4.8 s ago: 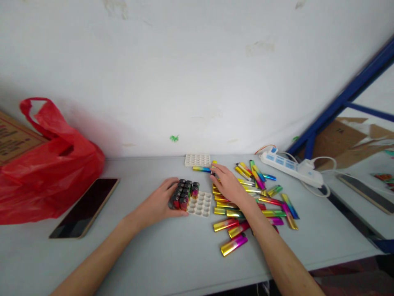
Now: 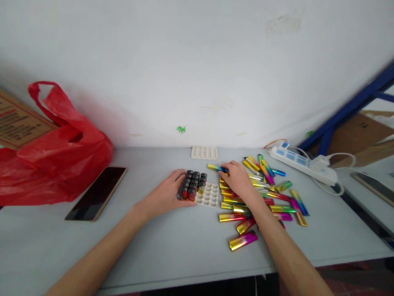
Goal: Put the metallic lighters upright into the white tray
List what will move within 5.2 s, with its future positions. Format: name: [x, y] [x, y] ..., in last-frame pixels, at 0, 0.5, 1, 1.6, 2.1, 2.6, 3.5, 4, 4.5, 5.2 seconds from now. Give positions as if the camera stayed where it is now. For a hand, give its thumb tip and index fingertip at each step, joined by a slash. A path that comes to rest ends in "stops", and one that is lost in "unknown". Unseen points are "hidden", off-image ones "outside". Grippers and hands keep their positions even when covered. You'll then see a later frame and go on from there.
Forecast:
blue and gold lighter: [217, 169] [225, 162] [222, 168] [224, 173] [223, 168] [204, 191] stops
right hand: [220, 171]/[220, 168] [222, 161]/[224, 160] [213, 164]/[220, 178] [212, 169]/[223, 182] [215, 169]/[216, 174] [205, 190]/[208, 194] [203, 194]/[207, 191] [198, 197]/[204, 192] [242, 169]/[239, 170] [243, 162]/[244, 159]

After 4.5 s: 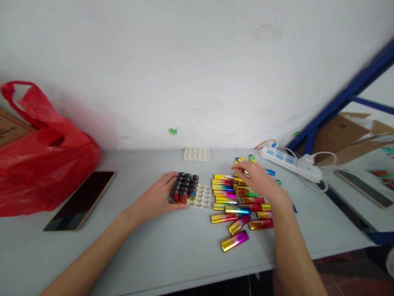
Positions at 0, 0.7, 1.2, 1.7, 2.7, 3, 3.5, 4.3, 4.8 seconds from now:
silver and gold lighter: [242, 166] [241, 163] [221, 167] [218, 169] [209, 175] [204, 193] [194, 199] stops
right hand: [234, 171]/[231, 172] [235, 164]/[235, 161] [217, 166]/[218, 162] unknown

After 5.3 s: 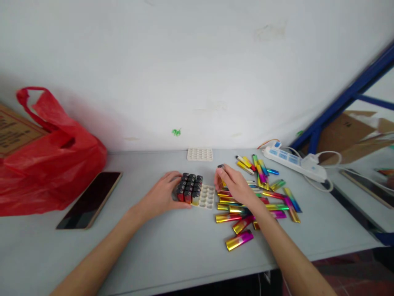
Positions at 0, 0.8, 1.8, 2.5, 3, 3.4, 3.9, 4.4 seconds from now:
silver and gold lighter: [221, 174] [220, 179] [208, 182] stops
blue and gold lighter: [226, 188] [226, 188] [226, 188] [226, 188] [225, 187] [224, 174] [222, 165] [228, 171]
right hand: [217, 169]/[218, 182] [210, 175]/[221, 187] [207, 181]/[213, 188] [223, 190]/[222, 185] [222, 188]/[220, 187] [222, 172]/[222, 164] [221, 167]/[224, 161] [217, 166]/[224, 179]

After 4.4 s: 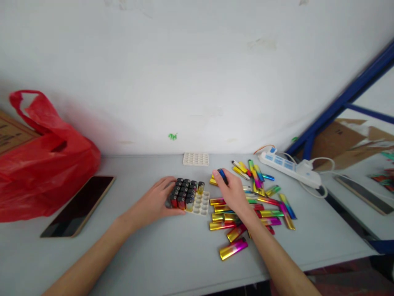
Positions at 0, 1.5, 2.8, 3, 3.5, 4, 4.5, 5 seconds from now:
blue and gold lighter: [223, 176] [209, 189] [199, 191] stops
right hand: [213, 171]/[219, 184] [205, 185]/[214, 195] [223, 188]/[222, 183] [222, 191]/[221, 187] [219, 177]/[219, 173] [215, 171]/[213, 176] [211, 181]/[220, 192] [206, 181]/[216, 193]

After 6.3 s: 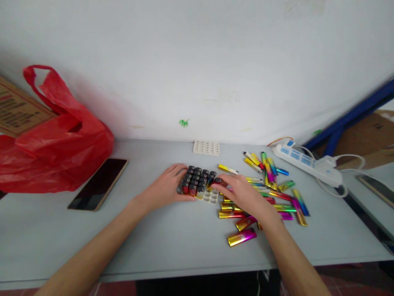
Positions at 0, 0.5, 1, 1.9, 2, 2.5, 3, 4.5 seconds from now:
magenta and gold lighter: hidden hidden hidden [230, 187] [232, 184] [234, 162] [237, 163] [226, 179]
left hand: [196, 200]/[193, 174] [195, 199]/[193, 174] [196, 200]/[193, 174] [197, 197]/[194, 173] [197, 196]/[194, 174] [197, 192]/[193, 172] stops
right hand: [212, 186]/[215, 190] [208, 189]/[215, 190] [209, 187]/[216, 189] [231, 188]/[233, 187] [232, 184]/[233, 183] [232, 163]/[233, 159] [228, 160]/[227, 170] [216, 179]/[224, 187]

